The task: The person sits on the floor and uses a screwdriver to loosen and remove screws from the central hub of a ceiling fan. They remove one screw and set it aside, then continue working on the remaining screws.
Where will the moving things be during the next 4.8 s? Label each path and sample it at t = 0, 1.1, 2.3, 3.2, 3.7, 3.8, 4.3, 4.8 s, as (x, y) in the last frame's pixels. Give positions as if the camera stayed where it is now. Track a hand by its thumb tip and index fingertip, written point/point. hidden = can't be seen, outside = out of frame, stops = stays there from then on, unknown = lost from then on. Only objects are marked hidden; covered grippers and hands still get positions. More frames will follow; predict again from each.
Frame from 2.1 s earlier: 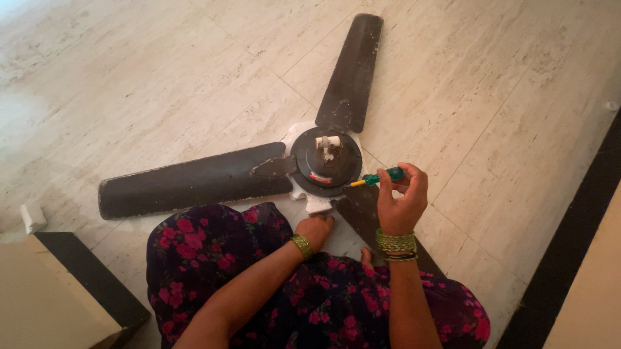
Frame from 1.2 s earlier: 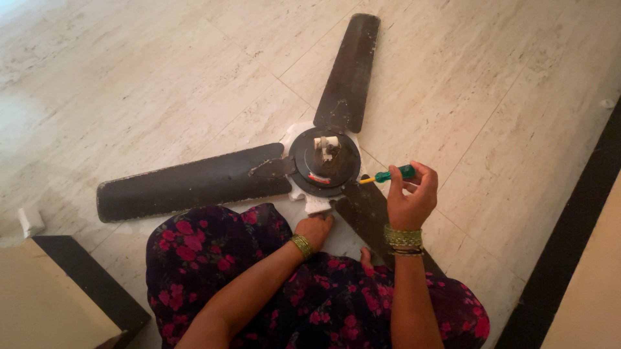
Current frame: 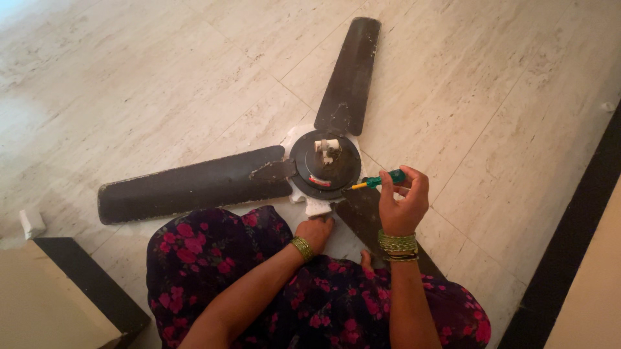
green-handled screwdriver: (378, 180) (359, 179) stops
left hand: (321, 237)/(327, 224) (320, 210)/(318, 201) (318, 206)/(314, 200) (318, 207)/(316, 200) (318, 207)/(316, 200) (318, 207)/(316, 200) (318, 208)/(316, 200) (318, 207)/(318, 187)
right hand: (382, 171)/(402, 167) (365, 181)/(366, 163) (375, 180)/(373, 171) (370, 180)/(375, 172) stops

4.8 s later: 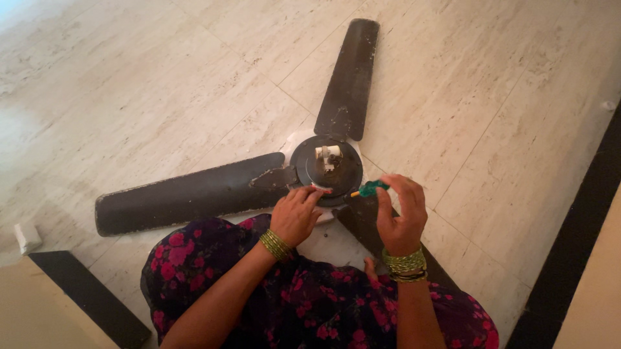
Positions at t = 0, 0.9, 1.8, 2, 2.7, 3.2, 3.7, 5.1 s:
green-handled screwdriver: (368, 189) (369, 184) (371, 186) (372, 186) (372, 187) (380, 185) hidden (393, 243)
right hand: (380, 186)/(384, 178) (387, 185)/(386, 175) (380, 186)/(386, 179) (383, 186)/(388, 175) (382, 184)/(390, 177) (391, 183)/(404, 171) (382, 182)/(382, 178) (340, 216)/(339, 211)

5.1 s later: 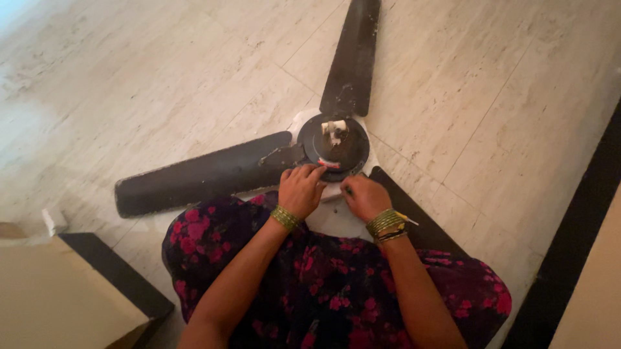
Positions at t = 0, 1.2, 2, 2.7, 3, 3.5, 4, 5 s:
green-handled screwdriver: (400, 216) hidden hidden hidden (386, 229) (389, 225) (375, 205) (320, 128)
dark fan blade: (417, 219) (409, 220) (467, 229) (443, 214) stops
small dark screw: (348, 191) (340, 208) (340, 208) (340, 208) (336, 211) (342, 209) (350, 206) (350, 206)
left hand: (324, 186)/(324, 167) (315, 217)/(311, 213) (315, 216)/(312, 214) (319, 216)/(317, 213) (318, 219)/(318, 214) (318, 218)/(320, 211) (303, 193)/(303, 177) (299, 170)/(292, 152)
right hand: (347, 193)/(346, 188) (398, 178)/(403, 186) (436, 166)/(444, 171) (347, 217)/(351, 206) (334, 218)/(338, 207) (349, 200)/(347, 197) (360, 188)/(367, 171) (327, 124)/(330, 90)

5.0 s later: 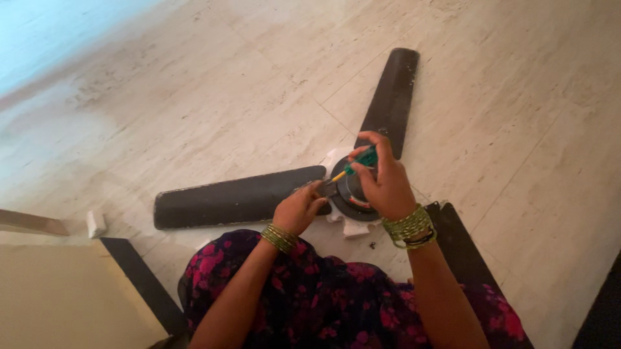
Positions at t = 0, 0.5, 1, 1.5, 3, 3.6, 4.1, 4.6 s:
green-handled screwdriver: (349, 168) (356, 177) (354, 179) (356, 178) (353, 182) (355, 179) (350, 181) (350, 181)
left hand: (324, 202)/(319, 184) (324, 220)/(318, 189) (324, 220)/(325, 190) (325, 220)/(326, 189) (325, 220)/(327, 189) (322, 211)/(324, 187) stops
right hand: (356, 165)/(362, 136) (362, 178)/(362, 157) (354, 176)/(363, 160) (354, 174)/(368, 160) (347, 177)/(364, 163) (356, 179)/(363, 159) (350, 179)/(361, 160) (348, 179)/(361, 160)

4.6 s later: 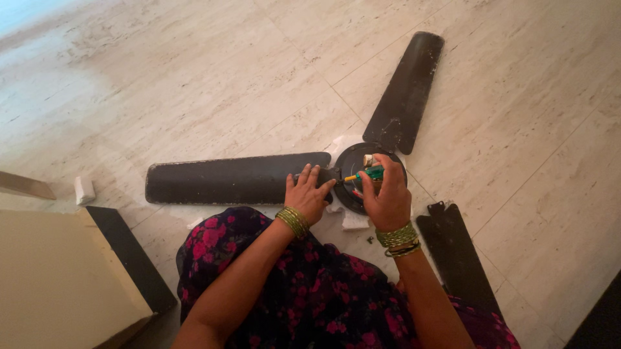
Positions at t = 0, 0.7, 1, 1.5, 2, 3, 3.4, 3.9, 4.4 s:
green-handled screwdriver: (363, 175) (362, 176) (362, 176) (361, 177) (361, 177) (354, 178) (355, 179) (411, 209) (382, 228)
left hand: (326, 204)/(334, 180) (326, 205)/(333, 181) (326, 205)/(333, 181) (326, 205)/(333, 181) (326, 205)/(333, 181) (328, 188)/(333, 170) (325, 194)/(330, 172) (324, 195)/(328, 179) (336, 222)/(340, 209)
right hand: (361, 173)/(377, 154) (361, 172)/(379, 153) (360, 173)/(377, 155) (359, 174)/(376, 155) (360, 174)/(378, 155) (349, 178)/(360, 155) (353, 182)/(357, 164) (407, 208)/(440, 191) (377, 229)/(399, 207)

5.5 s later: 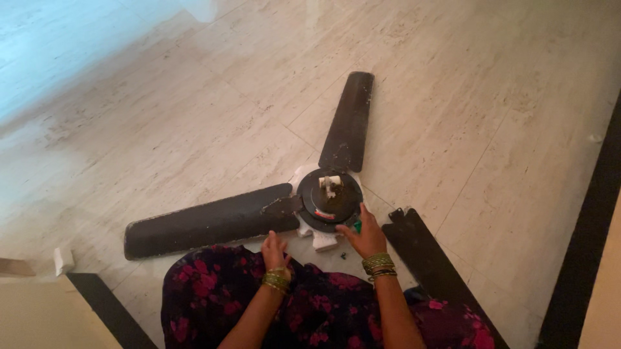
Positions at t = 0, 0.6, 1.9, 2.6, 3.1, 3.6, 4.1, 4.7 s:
green-handled screwdriver: (356, 227) (367, 227) (424, 208) (426, 210) (428, 226) (412, 261) (418, 278) (391, 214)
left hand: (272, 235)/(274, 236) (271, 210)/(273, 212) (322, 228)/(306, 193) (321, 223)/(294, 201) (311, 214)/(292, 196) (327, 224)/(297, 199) (310, 220)/(289, 205) (309, 234)/(291, 217)
right hand: (339, 226)/(364, 202) (350, 220)/(366, 214) (384, 199)/(381, 187) (389, 198)/(383, 182) (389, 210)/(388, 197) (377, 239)/(383, 236) (364, 251)/(378, 243) (405, 196)/(403, 188)

